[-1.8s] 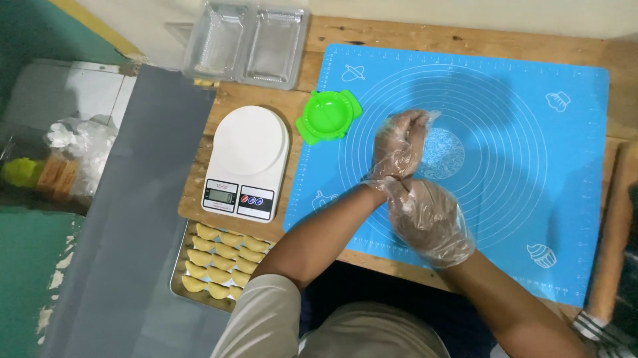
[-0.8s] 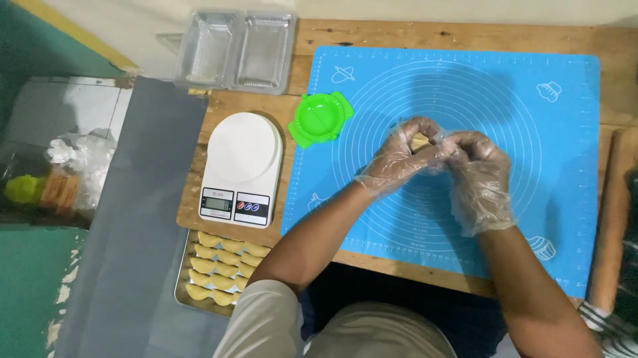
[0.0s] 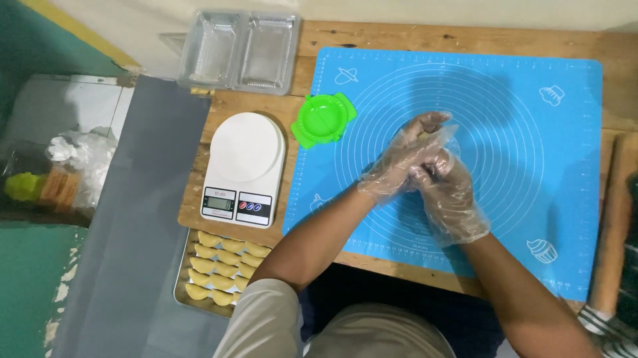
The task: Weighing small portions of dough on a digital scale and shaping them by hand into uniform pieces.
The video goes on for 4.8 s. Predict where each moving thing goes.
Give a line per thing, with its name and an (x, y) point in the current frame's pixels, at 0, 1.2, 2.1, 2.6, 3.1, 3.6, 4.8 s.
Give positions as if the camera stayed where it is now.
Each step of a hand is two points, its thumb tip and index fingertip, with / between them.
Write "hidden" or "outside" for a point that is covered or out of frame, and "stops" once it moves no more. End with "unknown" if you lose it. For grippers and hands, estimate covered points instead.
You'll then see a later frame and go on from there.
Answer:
small piece of yellow dough: (425, 135) (428, 139) (400, 136) (416, 144) (433, 152) (447, 147) (452, 145)
left hand: (439, 134)/(450, 117) (451, 135)/(456, 115) (434, 123)/(424, 122) (410, 116)/(416, 114) (418, 131)/(441, 105) (442, 141)/(439, 133) (428, 142)/(443, 127)
right hand: (406, 165)/(407, 162) (433, 154)/(435, 160) (385, 189)/(397, 151) (385, 190)/(391, 175) (428, 152)/(434, 136) (439, 153)/(450, 140) (447, 146)/(450, 124)

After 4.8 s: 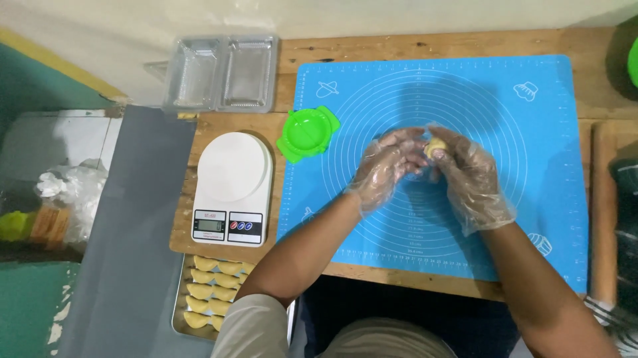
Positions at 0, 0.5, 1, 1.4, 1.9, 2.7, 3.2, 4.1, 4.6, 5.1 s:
small piece of yellow dough: (435, 148) (449, 147) (435, 156) (426, 155) (434, 151) (439, 154) (439, 155) (434, 147) (432, 151) (435, 152)
left hand: (410, 148)/(424, 132) (407, 140)/(417, 144) (429, 147)/(437, 161) (421, 144)/(420, 140) (426, 152)/(427, 145) (419, 145)/(428, 147) (419, 145)/(426, 143) (419, 145)/(422, 135) (423, 151)/(421, 143) (425, 151)/(427, 145)
right hand: (430, 150)/(430, 128) (439, 146)/(436, 139) (420, 166)/(425, 161) (417, 164)/(420, 150) (419, 157)/(429, 138) (434, 150)/(435, 138) (436, 147)/(433, 138) (429, 158)/(430, 127) (415, 156)/(423, 141) (432, 153)/(444, 143)

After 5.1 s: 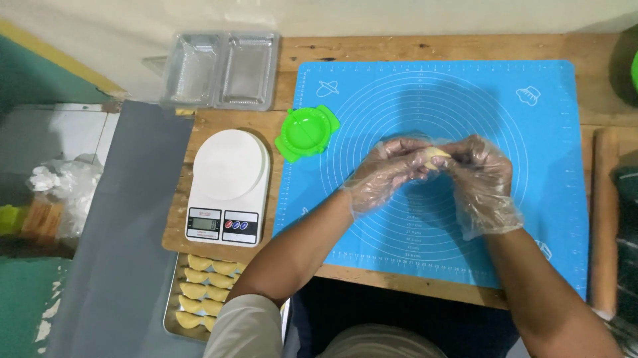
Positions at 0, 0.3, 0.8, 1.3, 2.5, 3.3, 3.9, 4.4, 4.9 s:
small piece of yellow dough: (436, 155) (430, 156) (426, 158) (427, 157) (432, 157) (424, 157) (415, 154) (420, 153) (421, 155)
left hand: (425, 154)/(428, 148) (425, 147)/(427, 142) (418, 145)/(418, 140) (417, 143)/(417, 142) (423, 156)/(420, 149) (415, 148)/(412, 147) (408, 136)/(406, 137) (414, 142)/(411, 144) (415, 141)/(415, 141)
right hand: (432, 156)/(444, 146) (414, 166)/(426, 147) (412, 168)/(428, 157) (418, 170)/(429, 137) (430, 158)/(438, 158) (411, 172)/(417, 142) (412, 159)/(418, 140) (411, 164)/(420, 135) (423, 157)/(427, 155)

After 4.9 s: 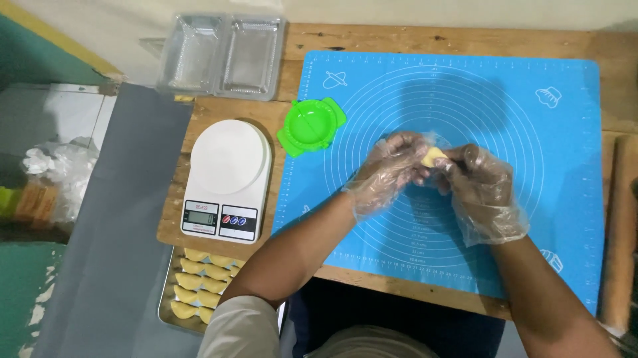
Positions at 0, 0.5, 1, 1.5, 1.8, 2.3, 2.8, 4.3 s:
left hand: (429, 143)/(428, 143) (426, 157)/(424, 155) (428, 154)/(434, 152) (422, 150)/(435, 149) (428, 160)/(438, 138) (429, 156)/(433, 140) (426, 150)/(437, 137) (423, 149)/(432, 136)
right hand: (435, 159)/(440, 158) (446, 166)/(447, 159) (442, 155)/(440, 156) (450, 163)/(453, 159) (444, 161)/(454, 153) (442, 164)/(452, 151) (440, 159)/(451, 148) (444, 174)/(448, 141)

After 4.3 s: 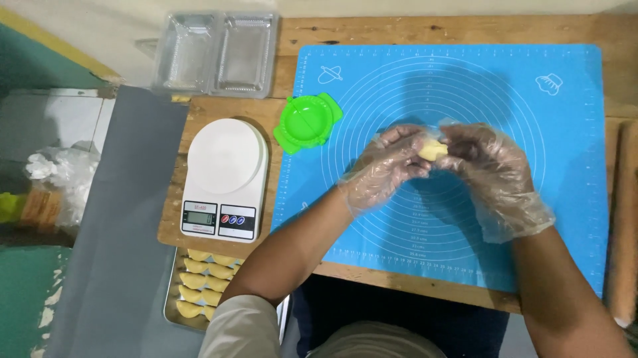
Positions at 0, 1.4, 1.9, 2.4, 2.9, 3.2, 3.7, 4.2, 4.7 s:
left hand: (420, 142)/(430, 129) (420, 139)/(436, 126) (435, 157)/(430, 141) (428, 150)/(437, 135) (423, 144)/(434, 130) (430, 148)/(442, 136) (423, 148)/(433, 139) (423, 147)/(426, 138) (420, 142)/(433, 137)
right hand: (443, 167)/(447, 133) (447, 151)/(452, 138) (449, 145)/(449, 133) (448, 150)/(454, 145) (441, 150)/(450, 145) (442, 152)/(450, 145) (437, 169)/(440, 145) (445, 172)/(438, 137) (434, 156)/(446, 147)

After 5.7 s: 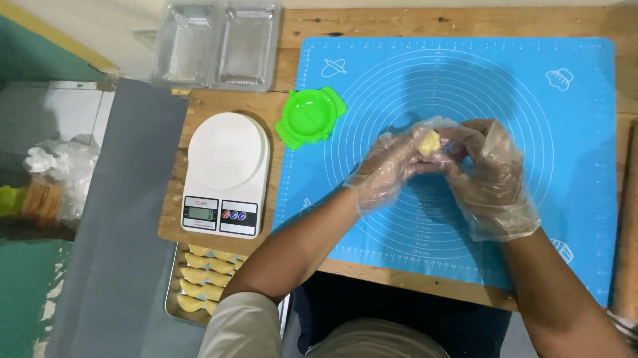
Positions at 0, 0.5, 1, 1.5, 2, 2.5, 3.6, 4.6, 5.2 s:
small piece of yellow dough: (429, 143) (440, 146) (443, 149) (434, 157) (444, 154) (441, 142) (443, 146) (448, 143) (447, 142)
left hand: (421, 130)/(443, 127) (428, 147)/(442, 133) (436, 148)/(449, 132) (430, 149)/(426, 140) (431, 143)/(447, 135) (434, 153)/(435, 134) (432, 149)/(434, 131) (433, 151)/(437, 139) (432, 150)/(431, 136)
right hand: (439, 151)/(445, 128) (451, 140)/(458, 135) (453, 142)/(458, 138) (462, 151)/(454, 150) (449, 150)/(456, 144) (446, 145)/(449, 124) (461, 148)/(456, 136) (456, 150)/(459, 133) (439, 154)/(446, 132)

